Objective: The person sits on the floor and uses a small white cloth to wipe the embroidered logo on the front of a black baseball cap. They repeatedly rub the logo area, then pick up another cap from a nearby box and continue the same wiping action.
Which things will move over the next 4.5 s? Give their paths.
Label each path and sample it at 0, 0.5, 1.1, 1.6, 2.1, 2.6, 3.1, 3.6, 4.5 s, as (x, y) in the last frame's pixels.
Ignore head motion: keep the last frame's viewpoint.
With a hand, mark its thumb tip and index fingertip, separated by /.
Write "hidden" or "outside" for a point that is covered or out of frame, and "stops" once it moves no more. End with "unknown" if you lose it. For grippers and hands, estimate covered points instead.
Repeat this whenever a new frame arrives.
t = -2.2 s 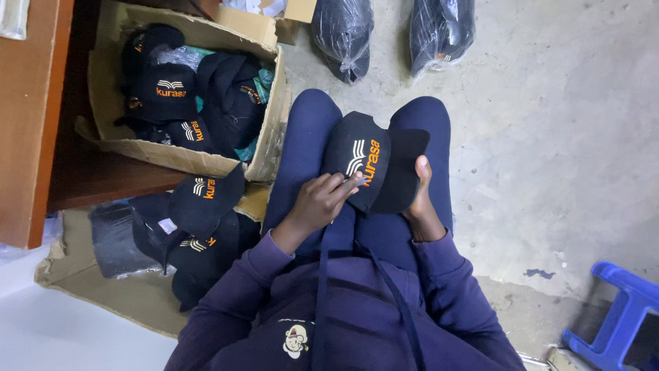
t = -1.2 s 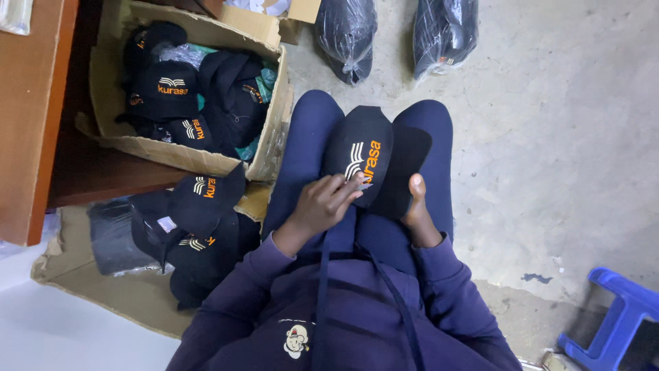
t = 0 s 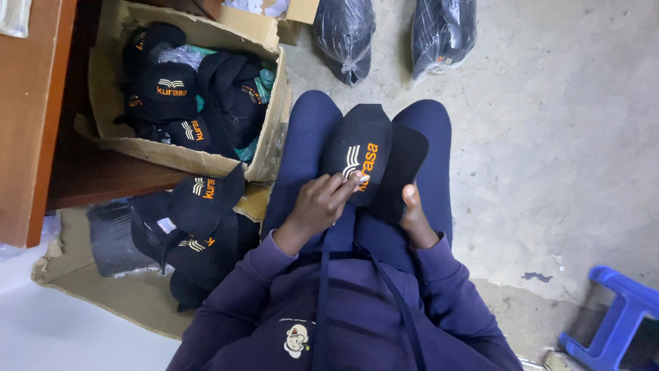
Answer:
black cap with kurasa logo: (373, 162) (373, 161) (373, 148) (371, 148) (370, 149) (366, 149) stops
small thread snips: (357, 182) (356, 183) (345, 190) (307, 163) (347, 171) stops
left hand: (355, 195)/(360, 184) (358, 194)/(360, 184) (365, 206)/(361, 170) (305, 159)/(306, 132) (350, 185)/(352, 166) (354, 183)/(354, 168) (355, 182)/(355, 168) (356, 182)/(357, 166) (349, 180)/(354, 172)
right hand: (404, 189)/(392, 162) (405, 189)/(384, 165) (387, 216)/(385, 169) (406, 214)/(389, 161) (396, 230)/(388, 174) (384, 232)/(377, 179) (386, 230)/(382, 179) (385, 228)/(377, 177) (379, 230)/(366, 176)

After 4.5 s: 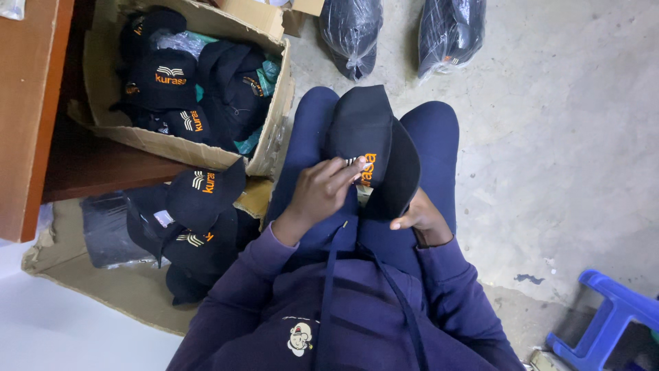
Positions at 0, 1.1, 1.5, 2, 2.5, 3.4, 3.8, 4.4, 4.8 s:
black cap with kurasa logo: (373, 151) (381, 147) (379, 145) (377, 146) (377, 147) (377, 147) (377, 149) (387, 150) (410, 155)
small thread snips: (356, 173) (364, 171) (366, 172) (365, 171) (365, 172) (364, 173) (361, 172) (376, 205) (336, 143)
left hand: (357, 181)/(363, 174) (365, 187)/(368, 173) (367, 187)/(369, 174) (367, 187)/(369, 172) (366, 188)/(367, 175) (364, 187)/(366, 175) (364, 183)/(370, 177) (380, 224)/(398, 223) (348, 153)/(350, 125)
right hand: (386, 234)/(375, 178) (396, 215)/(396, 158) (393, 218)/(396, 157) (391, 219)/(395, 159) (394, 218)/(396, 159) (392, 219)/(396, 159) (394, 216)/(399, 157) (440, 169)/(404, 152) (446, 209)/(432, 173)

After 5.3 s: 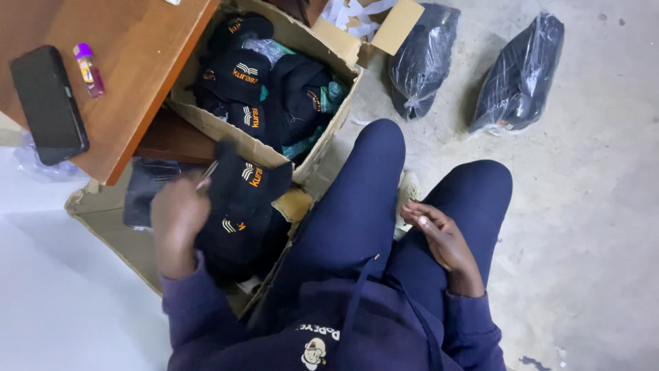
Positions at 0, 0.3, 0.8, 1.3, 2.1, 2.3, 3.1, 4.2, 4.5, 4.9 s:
black cap with kurasa logo: (291, 85) (291, 85) (291, 85) (254, 123) (352, 154) (370, 185) (381, 179) (376, 158) (379, 158) (363, 161)
small thread snips: (207, 174) (212, 157) (229, 136) (245, 118) (348, 160) (342, 151) (328, 128) (316, 135) (333, 149) (325, 173)
left hand: (206, 191)/(206, 194) (217, 185)/(212, 184) (276, 125)/(280, 119) (233, 110)/(228, 89) (343, 172)/(333, 173) (356, 141)/(357, 133) (345, 136)/(340, 153) (324, 140)/(321, 141) (334, 165)/(331, 131) (331, 188)/(334, 169)
right hand: (421, 225)/(410, 209) (422, 234)/(410, 222) (400, 278)/(388, 272) (400, 300)/(390, 291) (347, 214)/(365, 181) (396, 194)/(397, 188) (448, 186)/(453, 180) (413, 187)/(398, 167) (402, 197)/(393, 168) (393, 201)/(376, 172)

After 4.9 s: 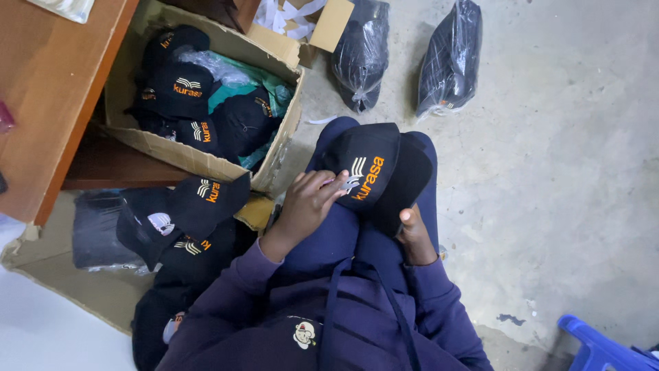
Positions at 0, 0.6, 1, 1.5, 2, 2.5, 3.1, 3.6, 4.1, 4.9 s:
right hand: (403, 216)/(386, 186) (410, 216)/(388, 188) (410, 215)/(389, 186) (404, 221)/(386, 190) (408, 219)/(389, 187) (422, 207)/(392, 186) (423, 205)/(391, 189) (431, 203)/(394, 185) (426, 204)/(397, 183) (430, 201)/(400, 181)

